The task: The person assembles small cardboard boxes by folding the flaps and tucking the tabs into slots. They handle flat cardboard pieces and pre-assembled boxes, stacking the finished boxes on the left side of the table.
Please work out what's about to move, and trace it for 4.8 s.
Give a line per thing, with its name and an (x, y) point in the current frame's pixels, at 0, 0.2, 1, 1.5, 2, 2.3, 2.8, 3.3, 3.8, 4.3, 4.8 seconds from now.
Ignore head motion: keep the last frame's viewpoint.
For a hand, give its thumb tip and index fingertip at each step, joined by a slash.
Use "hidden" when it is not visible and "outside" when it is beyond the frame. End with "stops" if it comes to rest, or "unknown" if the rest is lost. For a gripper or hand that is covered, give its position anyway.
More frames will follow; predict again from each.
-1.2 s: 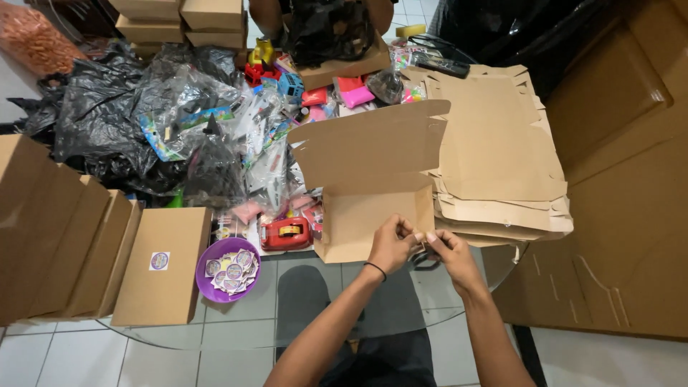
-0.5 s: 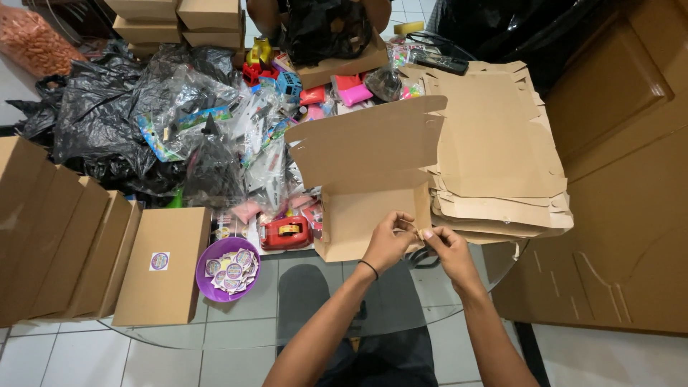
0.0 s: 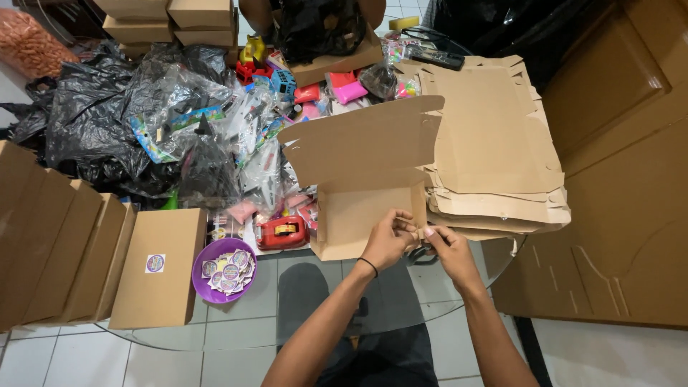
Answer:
partly folded open cardboard box: (367, 182) (368, 182) (367, 184) (368, 186) (370, 195) (371, 191) (370, 188) (372, 189) (378, 195) (376, 194) (372, 197)
left hand: (414, 237)/(411, 219) (417, 237)/(413, 220) (417, 236)/(417, 219) (378, 249)/(379, 228) (332, 258)/(327, 247) (325, 255)/(324, 244) (325, 248)/(323, 246) (331, 251)/(331, 250) (329, 248)/(333, 249) (329, 249)/(330, 245) (316, 250)/(314, 236)
right hand: (422, 228)/(418, 233) (424, 230)/(422, 233) (421, 228)/(419, 233) (434, 234)/(436, 223) (429, 243)/(430, 222) (402, 254)/(404, 236) (343, 279)/(344, 275) (347, 264)/(350, 267) (343, 250)/(343, 249) (333, 250)/(332, 248) (326, 260)/(324, 239)

